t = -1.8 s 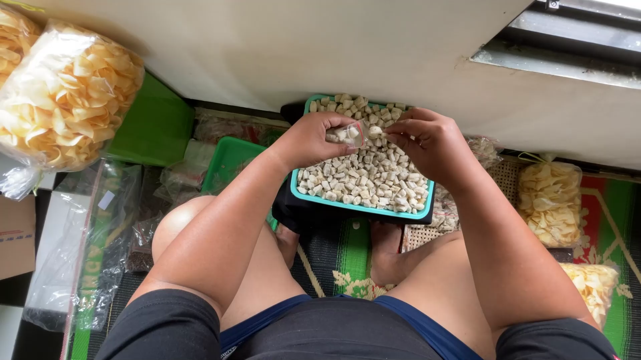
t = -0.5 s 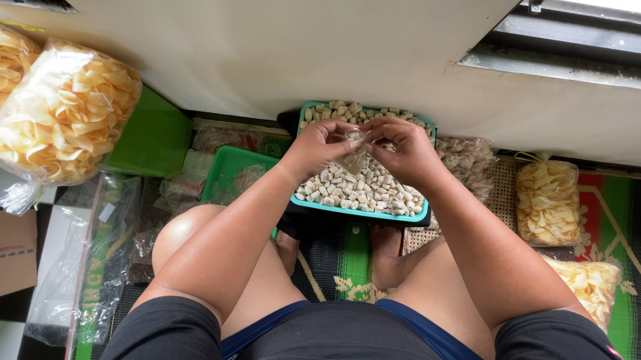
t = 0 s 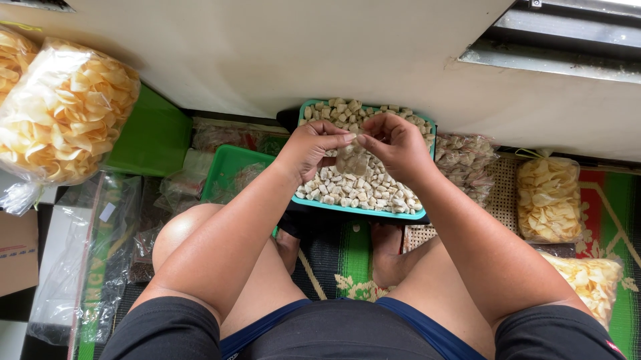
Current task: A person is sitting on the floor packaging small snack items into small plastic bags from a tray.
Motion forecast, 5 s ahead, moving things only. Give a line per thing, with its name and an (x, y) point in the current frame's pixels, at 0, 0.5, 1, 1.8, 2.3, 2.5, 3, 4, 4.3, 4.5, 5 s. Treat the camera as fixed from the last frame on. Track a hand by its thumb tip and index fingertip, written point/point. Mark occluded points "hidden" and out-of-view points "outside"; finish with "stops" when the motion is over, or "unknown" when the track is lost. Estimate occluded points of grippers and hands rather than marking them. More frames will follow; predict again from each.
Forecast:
small clear zip bag of snacks: (352, 156) (353, 164) (407, 156) (508, 160) (488, 147) (491, 146) (501, 144) hidden hidden hidden hidden
left hand: (354, 138)/(347, 135) (354, 141)/(347, 139) (368, 139)/(363, 136) (351, 137)/(348, 132) (355, 134)/(352, 131) (359, 135)/(357, 131) (360, 137)/(357, 133) (240, 56)/(243, 53) (220, 150)/(216, 155) (231, 176)/(229, 173) (231, 191)/(238, 191)
right hand: (359, 140)/(365, 128) (354, 149)/(357, 140) (404, 141)/(405, 134) (509, 148)/(510, 147) (488, 144)/(489, 144) (491, 147)/(493, 141) (547, 129)/(538, 133) (382, 154)/(385, 156) (379, 159)/(380, 163) (375, 165)/(376, 162) (370, 161)/(372, 158)

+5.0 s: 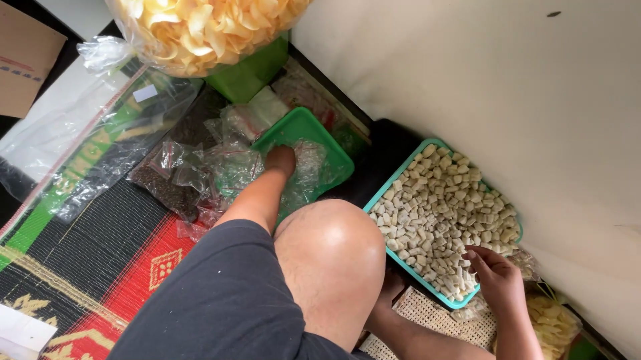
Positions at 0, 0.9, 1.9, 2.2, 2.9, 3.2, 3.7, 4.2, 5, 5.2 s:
small clear zip bag with red seal: hidden (425, 164) (564, 250) (569, 252) (564, 260) (549, 259) (546, 254) (547, 253) (513, 271) (514, 273)
left hand: (284, 160)/(288, 163) (422, 133)/(425, 139) (535, 240)/(540, 224) (546, 266)/(532, 249) (537, 252)/(530, 251) (522, 246)/(510, 242) (520, 248)/(507, 246) (518, 243)/(494, 247) (498, 290)/(552, 266) (501, 292)/(551, 267)
right hand: (469, 254)/(467, 248) (490, 260)/(484, 250) (575, 261)/(563, 263) (575, 262)/(564, 265) (565, 274)/(552, 277) (556, 276)/(546, 280) (559, 273)/(548, 276) (560, 272)/(547, 275) (521, 272)/(512, 274) (520, 275)/(512, 277)

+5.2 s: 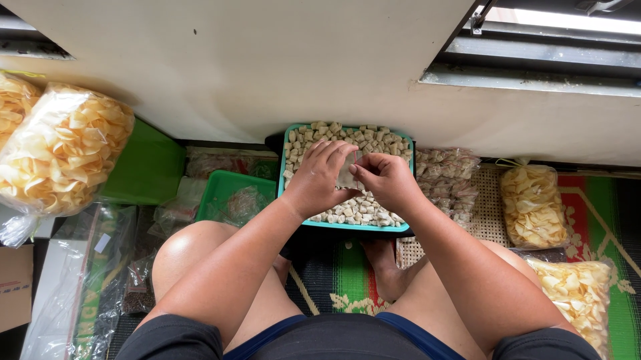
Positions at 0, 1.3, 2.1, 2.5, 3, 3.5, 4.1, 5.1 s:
small clear zip bag with red seal: (349, 170) (347, 172) (352, 178) (346, 180) (338, 175) (332, 168) (334, 170) (335, 172)
left hand: (355, 189)/(356, 148) (353, 189)/(356, 149) (358, 195)/(356, 160) (358, 193)/(350, 170) (354, 181)/(348, 164) (342, 177)/(340, 158) (342, 179)/(340, 160) (346, 183)/(340, 162)
right hand: (354, 169)/(354, 174) (361, 166)/(360, 164) (361, 172)/(362, 170) (356, 175)/(358, 177) (354, 170)/(351, 166) (377, 165)/(376, 161) (398, 181)/(399, 177) (360, 164)/(363, 155)

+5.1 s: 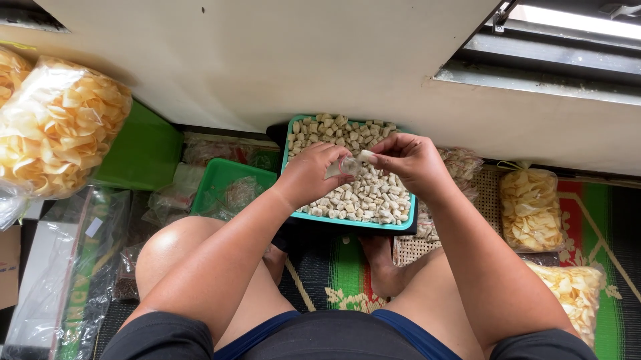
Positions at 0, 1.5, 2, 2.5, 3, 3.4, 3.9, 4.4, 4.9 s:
small beige snack piece: (367, 156) (337, 179) (331, 172) hidden hidden hidden hidden hidden hidden
left hand: (354, 179)/(349, 157) (344, 151)/(348, 162) (334, 140)/(340, 150) (358, 186)/(359, 159) (362, 182)/(348, 148) (354, 174)/(343, 150) (361, 184)/(342, 160) stops
right hand: (369, 160)/(372, 151) (362, 179)/(353, 179) (360, 173)/(356, 169) (347, 176)/(349, 181) (342, 180)/(345, 179) (347, 175)/(348, 176) (388, 194)/(391, 187) (388, 212)/(391, 211) (388, 177)/(387, 176)

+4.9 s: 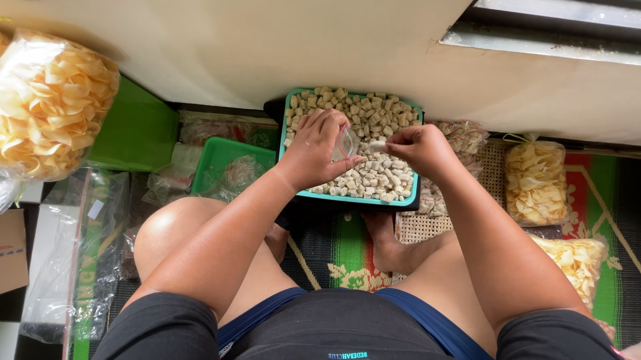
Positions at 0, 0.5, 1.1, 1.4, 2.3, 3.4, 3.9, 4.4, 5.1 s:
small clear zip bag with red seal: (345, 143) (346, 143) (345, 136) (355, 129) (351, 130) (349, 130) (349, 132) (349, 132) (345, 135)
small beige snack piece: (378, 146) (364, 134) (345, 140) (357, 129) (350, 125) (343, 121) (336, 121) (337, 121) (335, 128)
left hand: (361, 158)/(343, 130) (364, 156)/(347, 131) (363, 166)/(344, 109) (346, 129)/(350, 131) (352, 129)/(349, 126) (337, 116)/(341, 121) (343, 130)/(338, 118) (339, 125)/(334, 127) (334, 118)/(328, 117)
right hand: (390, 149)/(388, 149) (375, 142)/(375, 137) (358, 147)/(358, 142) (375, 135)/(377, 130) (361, 135)/(363, 130) (364, 137)/(367, 151) stops

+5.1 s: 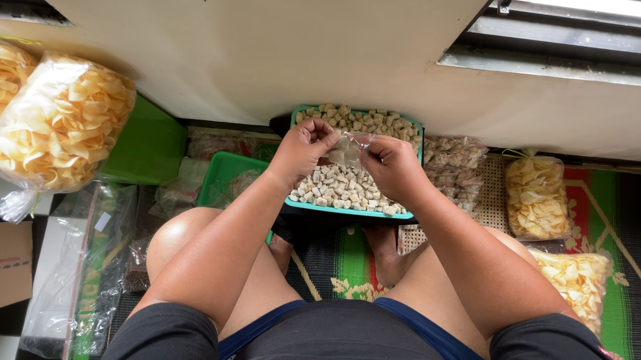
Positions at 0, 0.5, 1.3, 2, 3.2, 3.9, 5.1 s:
small clear zip bag with red seal: (349, 149) (344, 153) (345, 152) (349, 171) (337, 150) (328, 150) (357, 151)
left hand: (338, 133)/(333, 132) (334, 126)/(329, 133) (333, 128)/(332, 135) (359, 186)/(366, 134) (355, 164)/(339, 137) (344, 163)/(332, 133) (353, 142)/(354, 139)
right hand: (367, 153)/(372, 164) (359, 161)/(361, 167) (361, 161)/(362, 168) (357, 163)/(354, 163) (371, 161)/(369, 156) (366, 160)/(365, 158) (376, 157)/(378, 152)

